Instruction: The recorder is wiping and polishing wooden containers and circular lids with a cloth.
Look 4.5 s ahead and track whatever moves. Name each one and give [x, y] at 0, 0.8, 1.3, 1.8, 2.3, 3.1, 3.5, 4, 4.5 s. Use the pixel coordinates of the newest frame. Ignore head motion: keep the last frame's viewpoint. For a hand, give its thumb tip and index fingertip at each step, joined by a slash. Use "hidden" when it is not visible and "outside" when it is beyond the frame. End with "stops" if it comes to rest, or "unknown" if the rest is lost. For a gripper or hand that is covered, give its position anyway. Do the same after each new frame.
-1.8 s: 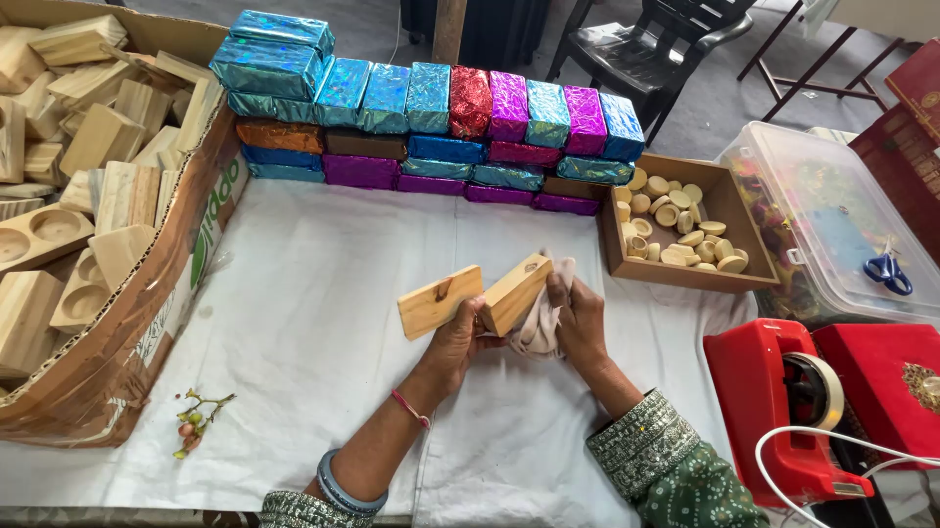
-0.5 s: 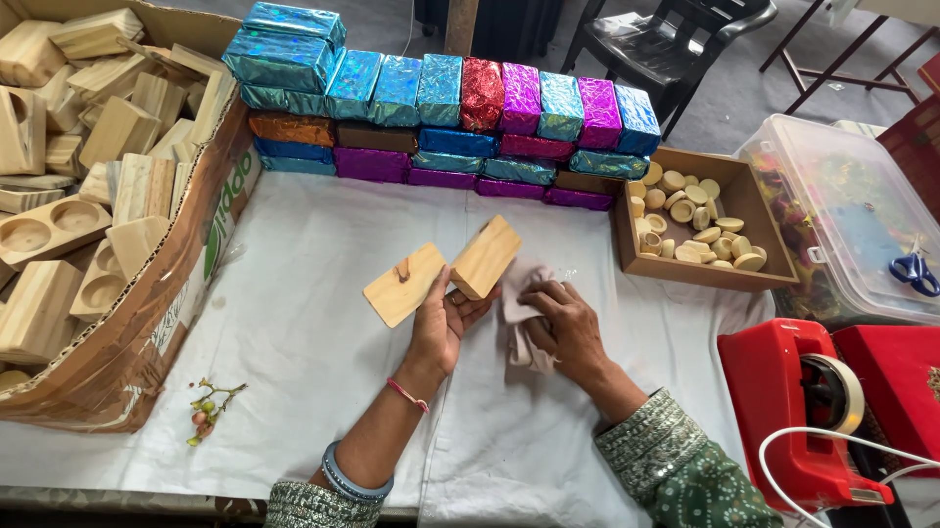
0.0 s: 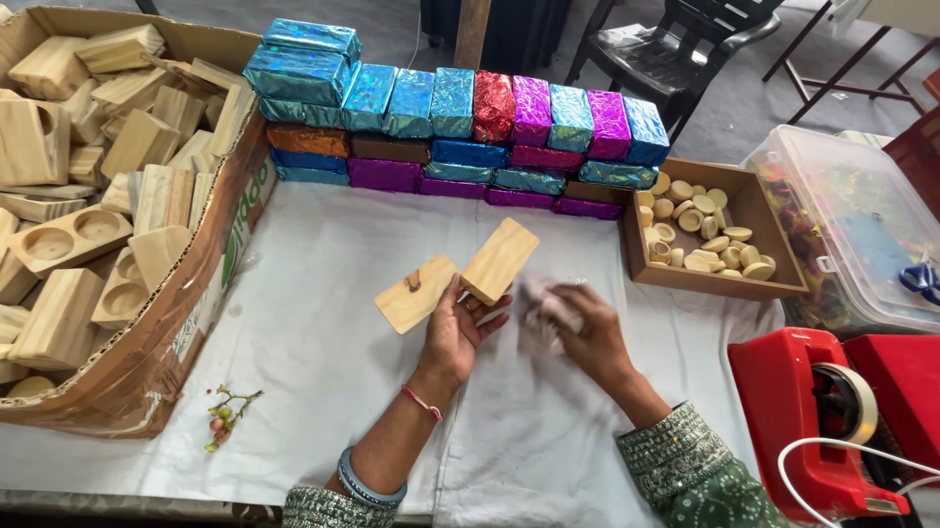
wooden two-well box with swivel lid: [492, 265] [506, 291] [522, 312] [492, 284] [475, 292] [493, 308] [477, 297] stops
pale pink cloth: [543, 315] [545, 329] [587, 322] [550, 316] [535, 317] [542, 320] stops
left hand: [453, 275]/[482, 275] [504, 297]/[513, 283] [520, 335]/[529, 298] [416, 254]/[422, 255] [426, 288]/[407, 272] [512, 279]/[504, 258] [692, 242]/[687, 233] [711, 227]/[725, 213] [707, 237]/[703, 241]
right hand: [544, 330]/[541, 300] [542, 328]/[541, 311] [568, 309]/[555, 280] [526, 319]/[544, 267] [522, 325]/[528, 275] [541, 325]/[548, 306] [538, 322]/[547, 306] [539, 328]/[548, 307] [541, 332]/[549, 308]

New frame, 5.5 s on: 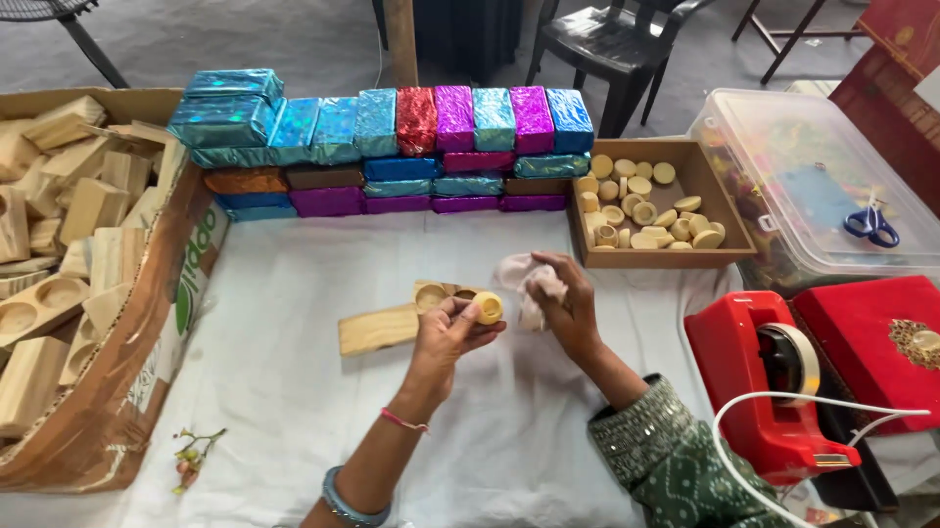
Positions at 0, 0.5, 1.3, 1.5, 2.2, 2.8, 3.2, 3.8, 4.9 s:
pale pink cloth: [529, 286] [501, 317] [511, 323] [517, 327] [517, 322] [517, 327] [513, 325] [524, 316] [508, 337]
left hand: [474, 304]/[483, 305] [479, 308]/[484, 307] [484, 313]/[486, 319] [489, 317]/[493, 322] [502, 329]/[499, 320] [501, 324]/[502, 318] [505, 330]/[516, 315] [482, 311]/[505, 320] [480, 312]/[496, 327]
right hand: [530, 282]/[533, 256] [503, 337]/[489, 308] [507, 342]/[498, 326] [515, 330]/[514, 322] [507, 325]/[500, 296] [523, 327]/[510, 296] [516, 333]/[496, 301] [529, 312]/[519, 293] [512, 338]/[499, 317]

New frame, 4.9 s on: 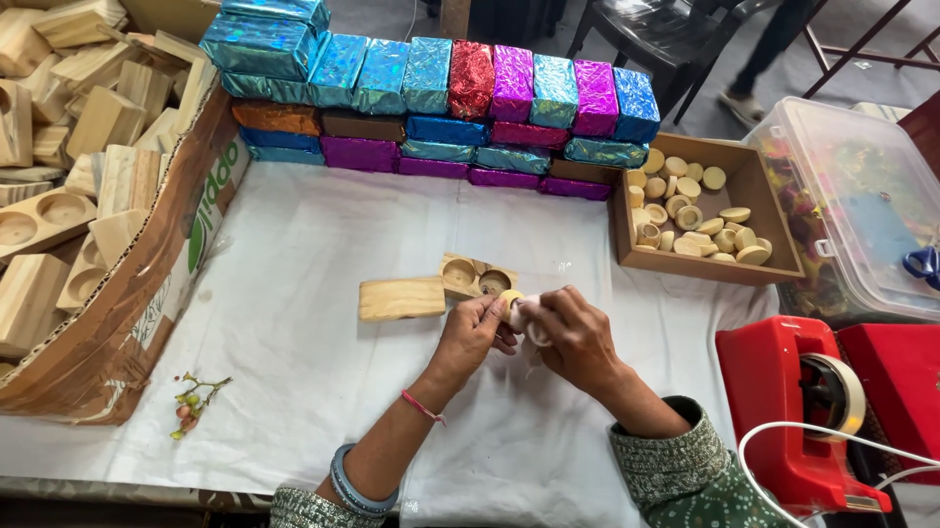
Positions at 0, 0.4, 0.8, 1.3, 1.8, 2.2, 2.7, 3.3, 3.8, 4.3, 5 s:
pale pink cloth: [532, 329] [539, 324] [545, 323] [545, 323] [545, 323] [544, 323] [548, 323] [550, 318] [548, 310] [532, 343] [537, 339]
small round wooden lid: [510, 305] [520, 305] [527, 311] [528, 312] [526, 312] [527, 312] [529, 311] [532, 305] [513, 293] [518, 292] [519, 301]
left hand: [503, 299]/[518, 316] [521, 311]/[531, 310] [527, 314]/[534, 301] [525, 312]/[538, 308] [522, 310]/[534, 306] [524, 309]/[536, 301] [526, 310]/[538, 300] [526, 310]/[536, 289] [504, 293]/[521, 293] [515, 304]/[523, 278] [514, 302]/[530, 297]
right hand: [535, 329]/[526, 306] [531, 319]/[529, 281] [538, 321]/[533, 288] [540, 319]/[536, 288] [543, 320]/[535, 286] [541, 318]/[536, 285] [541, 318]/[538, 285] [542, 314]/[540, 282] [550, 306]/[557, 277] [530, 320]/[519, 297] [531, 308]/[529, 279]

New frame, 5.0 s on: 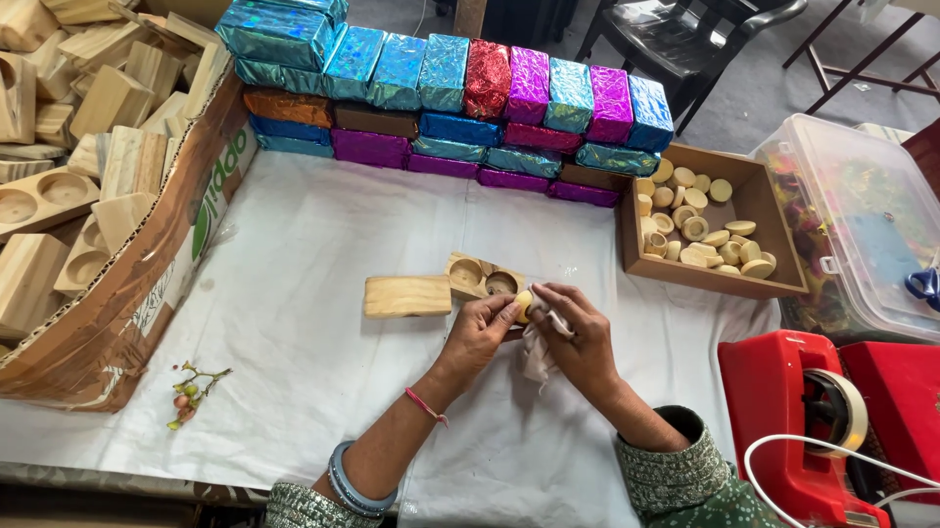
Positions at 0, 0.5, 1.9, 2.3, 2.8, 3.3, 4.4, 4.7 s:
pale pink cloth: [540, 343] [545, 325] [552, 349] [563, 345] [545, 340] [544, 345] [544, 354] [544, 352]
small round wooden lid: [523, 305] hidden [529, 300] [523, 296] [530, 306] [525, 305] [531, 312] [519, 325]
left hand: [518, 305]/[534, 301] [529, 314]/[543, 306] [526, 316]/[531, 280] [515, 304]/[527, 282] [529, 318]/[536, 302] [521, 314]/[528, 301] [525, 319]/[538, 302] [515, 314]/[529, 299]
right hand: [536, 312]/[535, 283] [536, 326]/[529, 296] [546, 311]/[549, 304] [562, 308]/[562, 296] [538, 317]/[543, 291] [537, 319]/[542, 297] [543, 326]/[545, 306] [545, 313]/[545, 295]

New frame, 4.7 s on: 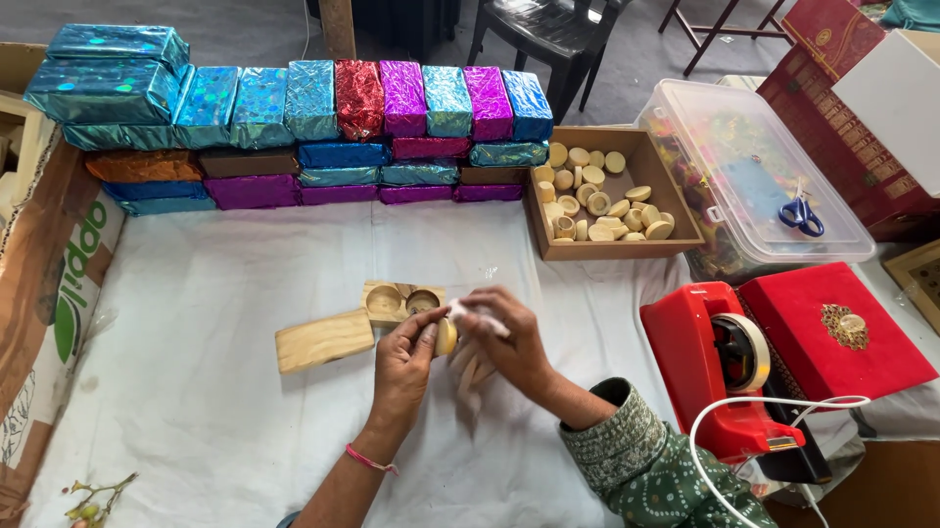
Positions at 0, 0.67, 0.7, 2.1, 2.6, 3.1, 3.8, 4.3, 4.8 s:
pale pink cloth: [472, 359] [475, 376] [475, 376] [458, 403] [458, 396] [458, 395] [460, 373] [463, 374] [472, 373]
small round wooden lid: [444, 336] [458, 336] [459, 336] [442, 325] [449, 322] [451, 325] [374, 295] stops
left hand: [437, 326]/[449, 308] [460, 337]/[473, 322] [461, 338]/[474, 322] [443, 326]/[448, 309] [452, 334]/[455, 308] [458, 337]/[451, 315] [367, 294]/[363, 273] [375, 303]/[373, 281] [396, 311]/[377, 279]
right hand: [465, 320]/[462, 301] [467, 320]/[465, 306] [468, 318]/[466, 305] [464, 365]/[459, 352] [460, 331]/[461, 307] [462, 332]/[464, 303] [469, 304]/[472, 286] [470, 303]/[471, 286] [474, 298]/[482, 284]

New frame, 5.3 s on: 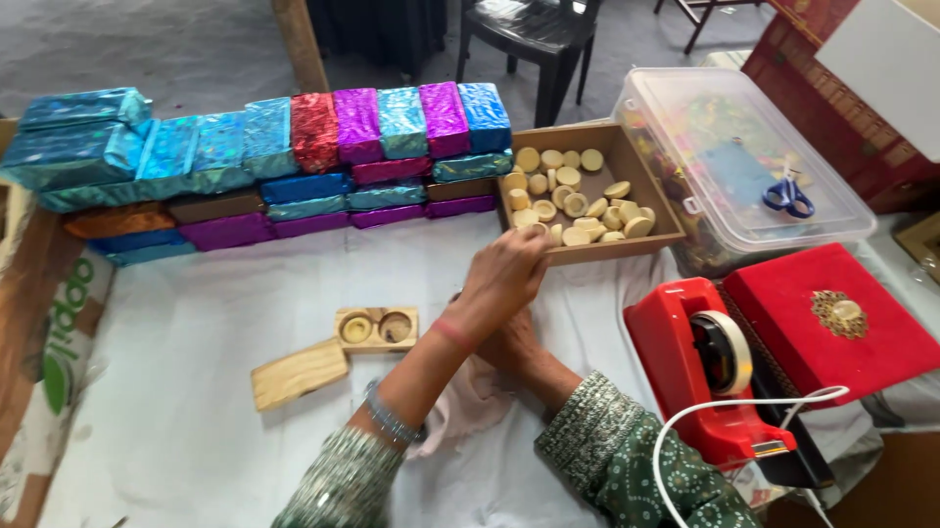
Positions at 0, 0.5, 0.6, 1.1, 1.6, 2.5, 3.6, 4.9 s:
pale pink cloth: [467, 399] [422, 359] [421, 359] [448, 404] [443, 387] [417, 408] [417, 374] [430, 372]
small round wooden lid: hidden hidden hidden [542, 205] [410, 333] [414, 344] hidden hidden
left hand: [547, 256]/[549, 248] [564, 210]/[570, 207] [566, 212]/[572, 212] [552, 201]/[537, 199] [389, 327]/[400, 327] [400, 338]/[424, 327] [406, 341]/[424, 326] [422, 353]/[439, 335]
right hand: [467, 319]/[475, 297] [485, 316]/[494, 302] [477, 318]/[487, 305] [447, 321]/[457, 314] [452, 308]/[451, 285] [431, 369]/[413, 345] [424, 355]/[401, 321] [425, 360]/[419, 318]

